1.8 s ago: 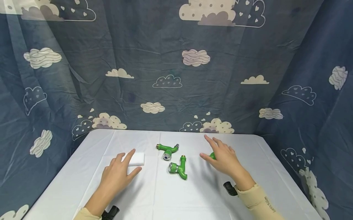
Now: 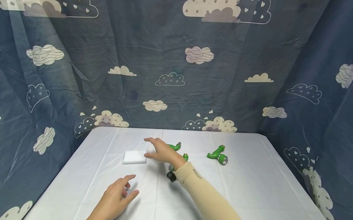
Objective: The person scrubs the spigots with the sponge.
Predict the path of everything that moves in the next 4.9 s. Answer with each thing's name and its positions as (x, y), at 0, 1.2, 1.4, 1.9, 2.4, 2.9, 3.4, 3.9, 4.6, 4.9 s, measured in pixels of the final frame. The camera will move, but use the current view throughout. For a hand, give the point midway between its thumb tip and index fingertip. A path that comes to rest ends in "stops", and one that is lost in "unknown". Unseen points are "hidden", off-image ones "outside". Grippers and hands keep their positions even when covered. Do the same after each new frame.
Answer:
white rectangular sponge: (135, 157) (133, 156) (135, 156) (138, 149) (149, 143) (162, 139) (177, 138) (187, 140) (202, 145) (208, 147)
left hand: (144, 182) (143, 183) (143, 183) (145, 182) (148, 178) (147, 172) (154, 168) (164, 164) (179, 162) (182, 161)
right hand: (150, 146) (143, 156) (143, 155) (146, 149) (156, 142) (169, 141) (184, 140) (193, 142) (207, 147) (213, 148)

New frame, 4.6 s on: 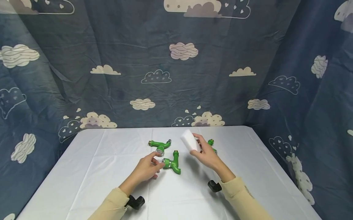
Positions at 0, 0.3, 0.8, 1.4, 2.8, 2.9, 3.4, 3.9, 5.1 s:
white rectangular sponge: (190, 141) (196, 142) (202, 148) (205, 152) (183, 158) (181, 160) (181, 159) (185, 155) (176, 158)
left hand: (169, 159) (173, 158) (174, 160) (176, 163) (173, 158) stops
right hand: (196, 142) (202, 143) (208, 147) (211, 151) (188, 160) (186, 162) (185, 161) (189, 156) (181, 160)

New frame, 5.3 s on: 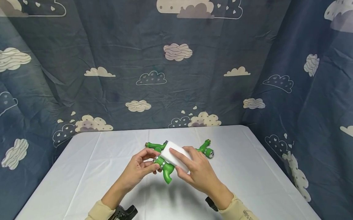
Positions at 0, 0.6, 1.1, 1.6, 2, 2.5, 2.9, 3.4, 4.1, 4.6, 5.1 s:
white rectangular sponge: (174, 156) (179, 154) (183, 152) (174, 160) (174, 165) (178, 157) (180, 156) (176, 157) (175, 155) (174, 153) (176, 152)
green spigot with chrome-topped knob: (167, 168) (163, 169) (162, 170) (160, 156) (160, 158) (165, 168) (162, 168) (159, 163) (159, 159) (162, 165) (161, 164)
left hand: (166, 159) (164, 159) (163, 159) (161, 153) (162, 156) (164, 159) (163, 154) (161, 152) (160, 155) (166, 159) (165, 160)
right hand: (179, 158) (183, 155) (187, 152) (179, 163) (179, 166) (183, 158) (184, 155) (180, 157) (178, 157) (177, 156) (181, 151)

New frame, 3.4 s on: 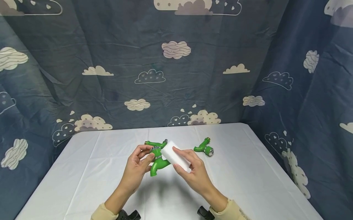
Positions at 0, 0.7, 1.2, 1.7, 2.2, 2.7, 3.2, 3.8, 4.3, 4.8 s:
white rectangular sponge: (175, 156) (174, 154) (172, 152) (175, 151) (178, 153) (176, 160) (175, 158) (178, 155) (175, 150) (177, 144)
green spigot with chrome-topped knob: (158, 162) (158, 158) (161, 163) (160, 163) (159, 162) (162, 167) (164, 168) (156, 156) (151, 149) (154, 155)
left hand: (160, 151) (159, 153) (165, 157) (164, 159) (163, 163) (163, 167) (165, 173) (155, 158) (150, 151) (153, 156)
right hand: (179, 155) (177, 155) (176, 155) (180, 149) (183, 150) (181, 156) (179, 155) (180, 152) (181, 152) (185, 147)

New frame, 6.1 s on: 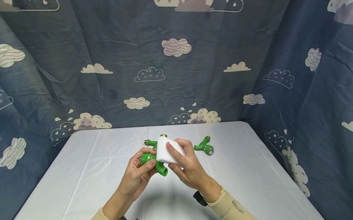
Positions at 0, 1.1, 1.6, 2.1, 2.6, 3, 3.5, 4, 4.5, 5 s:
green spigot with chrome-topped knob: (156, 163) (148, 151) (150, 151) (145, 147) (157, 152) (162, 162) (156, 158) (158, 154) (147, 146) (155, 161)
left hand: (161, 156) (152, 152) (154, 154) (152, 152) (161, 153) (170, 158) (160, 156) (162, 152) (154, 148) (161, 154)
right hand: (173, 154) (171, 157) (172, 149) (173, 149) (177, 145) (171, 149) (175, 148) (172, 149) (177, 147) (172, 151)

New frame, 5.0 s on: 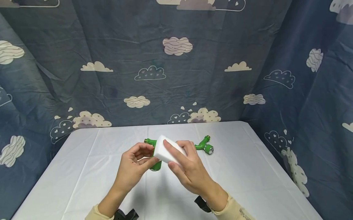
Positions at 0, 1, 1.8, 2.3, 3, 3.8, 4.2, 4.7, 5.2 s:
white rectangular sponge: (168, 152) (173, 155) (178, 152) (182, 151) (186, 151) (187, 150) (188, 150) (192, 147) (196, 146)
green spigot with chrome-topped knob: (155, 161) (167, 179) (125, 167) (102, 168) (87, 172) (87, 177) stops
left hand: (162, 153) (170, 178) (130, 167) (109, 169) (94, 172) (93, 177) (93, 176) (102, 162) (125, 146)
right hand: (173, 151) (176, 152) (180, 150) (185, 148) (189, 148) (190, 147) (191, 147) (195, 145) (200, 144)

